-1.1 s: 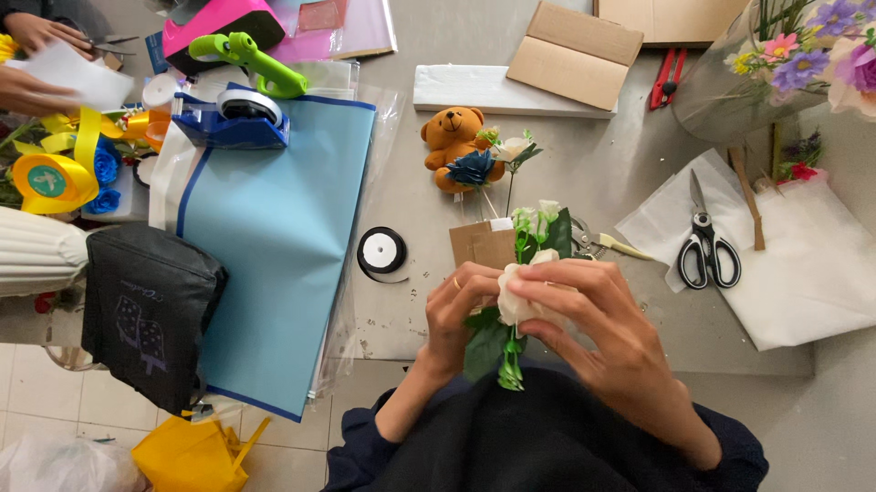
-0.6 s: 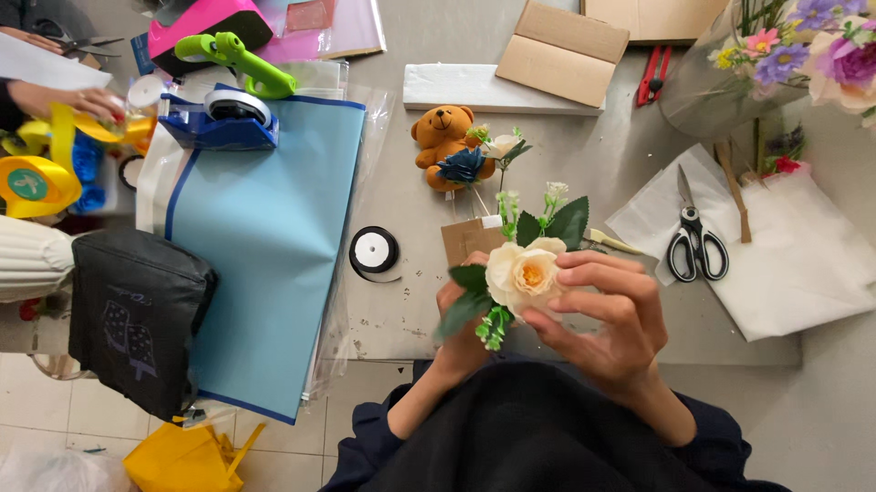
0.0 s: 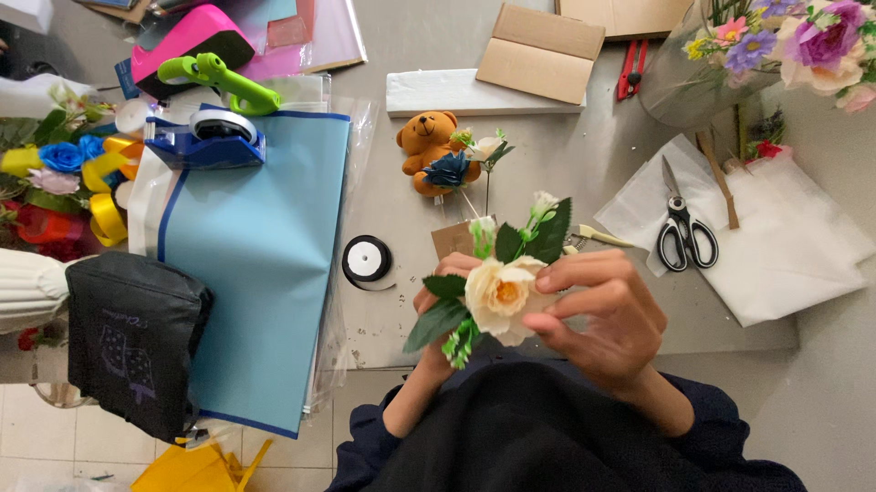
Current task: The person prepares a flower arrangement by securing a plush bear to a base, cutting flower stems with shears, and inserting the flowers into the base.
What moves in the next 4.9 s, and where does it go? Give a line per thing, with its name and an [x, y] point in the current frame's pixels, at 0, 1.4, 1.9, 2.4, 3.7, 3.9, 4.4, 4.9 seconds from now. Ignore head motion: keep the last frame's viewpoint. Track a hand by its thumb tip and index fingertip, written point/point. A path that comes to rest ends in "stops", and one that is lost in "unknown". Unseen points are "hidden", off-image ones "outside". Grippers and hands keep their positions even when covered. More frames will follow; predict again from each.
cream rose stem with leaves: [502, 294] [503, 273] [505, 285] [492, 271] [492, 240] [502, 238] [515, 241] [439, 264]
left hand: [499, 297]/[483, 286] [474, 267]/[485, 269] [483, 287]/[494, 281] [465, 276]/[473, 255] [479, 252]/[467, 247] [480, 254]/[471, 251] [508, 264]/[491, 258] [450, 288]/[436, 274]
right hand: [525, 321]/[548, 316] [516, 306]/[512, 284] [512, 319]/[504, 270] [521, 287]/[532, 251] [506, 278]/[508, 285] [504, 273]/[497, 274] [504, 284]/[492, 291] [505, 270]/[504, 246]

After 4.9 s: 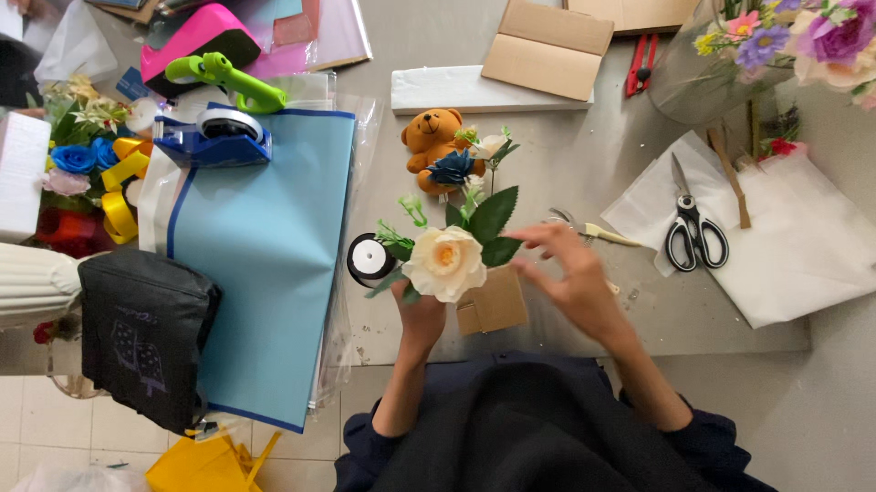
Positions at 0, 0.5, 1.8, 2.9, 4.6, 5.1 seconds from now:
cream rose stem with leaves: [445, 260] [410, 252] [355, 228] [389, 234] [388, 230] [434, 262]
teddy bear and flowers on cardboard base: [453, 175] [453, 175] [528, 159] [521, 200] [515, 194] [522, 194]
left hand: [456, 284]/[442, 269] [446, 289]/[452, 286] [383, 235]/[423, 218] [395, 261]/[454, 222] [445, 244]/[461, 229] [409, 272]/[424, 271]
right hand: [510, 268]/[509, 243] [459, 302]/[457, 298] [532, 245]/[536, 213] [541, 234]/[541, 234] [536, 228]/[543, 231] [542, 228]/[550, 235]

